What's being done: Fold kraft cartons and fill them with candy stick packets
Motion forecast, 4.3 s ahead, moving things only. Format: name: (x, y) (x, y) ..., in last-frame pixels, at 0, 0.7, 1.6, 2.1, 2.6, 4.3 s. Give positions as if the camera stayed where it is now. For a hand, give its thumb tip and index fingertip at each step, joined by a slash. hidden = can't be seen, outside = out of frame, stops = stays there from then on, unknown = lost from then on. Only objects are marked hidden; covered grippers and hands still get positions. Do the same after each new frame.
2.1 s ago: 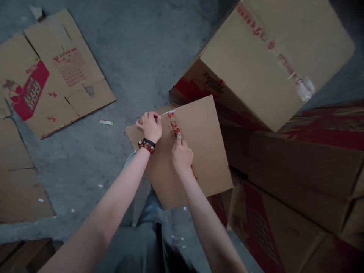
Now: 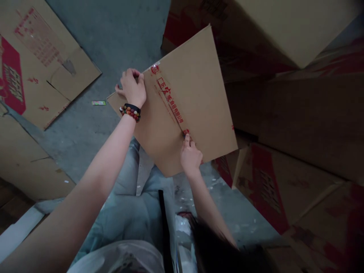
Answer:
kraft carton with red print: (177, 105) (177, 103) (176, 110) (176, 111) (181, 120) (187, 124)
black utility knife: (185, 136) (196, 158) (198, 117) (197, 114) (198, 118) (300, 68)
left hand: (140, 71)/(139, 76) (140, 77)/(139, 76) (169, 104)/(170, 98) (185, 129)/(184, 128) (181, 139)/(179, 137) (115, 171)/(109, 148)
right hand: (186, 145)/(188, 133) (195, 165)/(197, 154) (189, 123)/(195, 121) (189, 121)/(197, 122) (188, 122)/(195, 123) (272, 76)/(276, 81)

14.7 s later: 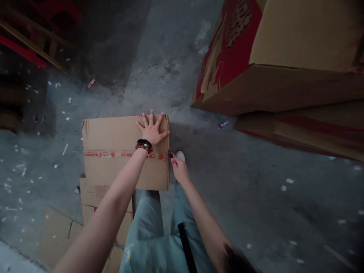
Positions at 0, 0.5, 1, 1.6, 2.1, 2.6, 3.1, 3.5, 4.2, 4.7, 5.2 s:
kraft carton with red print: (126, 152) (116, 157) (78, 177) (73, 176) (75, 174) (75, 175) (82, 173) (91, 167) (90, 164) (88, 162) (96, 161)
black utility knife: (171, 156) (199, 176) (92, 145) (95, 141) (102, 144) (100, 151) (152, 160) (188, 167) (112, 137) (113, 140) (121, 139)
left hand: (169, 132)/(162, 114) (130, 146)/(115, 142) (98, 164)/(97, 161) (99, 162)/(99, 159) (97, 157)/(101, 157) (97, 159)/(101, 161) (98, 159)/(101, 160) (98, 158)/(102, 159) (92, 156)/(99, 161) (96, 157)/(101, 160) (119, 158)/(119, 156)
right hand: (172, 159)/(169, 154) (195, 178)/(194, 177) (91, 147)/(94, 149) (97, 144)/(102, 145) (99, 146)/(107, 144) (99, 152)/(105, 150) (152, 161)/(154, 156) (187, 168)/(189, 168) (114, 146)/(117, 141) (115, 147)/(116, 143) (123, 150)/(121, 142)

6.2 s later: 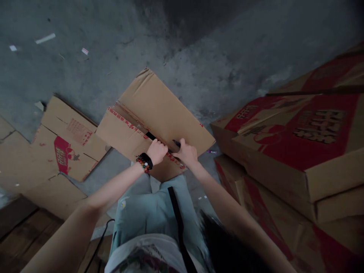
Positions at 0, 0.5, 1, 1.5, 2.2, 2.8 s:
kraft carton with red print: (155, 127) (149, 142) (152, 144) (153, 138) (145, 146) (158, 148)
black utility knife: (177, 143) (178, 140) (157, 122) (152, 125) (168, 123) (243, 95)
left hand: (163, 154)/(163, 152) (141, 194)/(151, 181) (117, 171)/(97, 151) (139, 133)/(128, 116) (148, 135)/(136, 120) (169, 173)/(176, 172)
right hand: (172, 154)/(181, 146) (171, 150)/(178, 142) (156, 130)/(159, 120) (157, 131)/(157, 126) (170, 138)/(171, 128) (232, 96)/(243, 90)

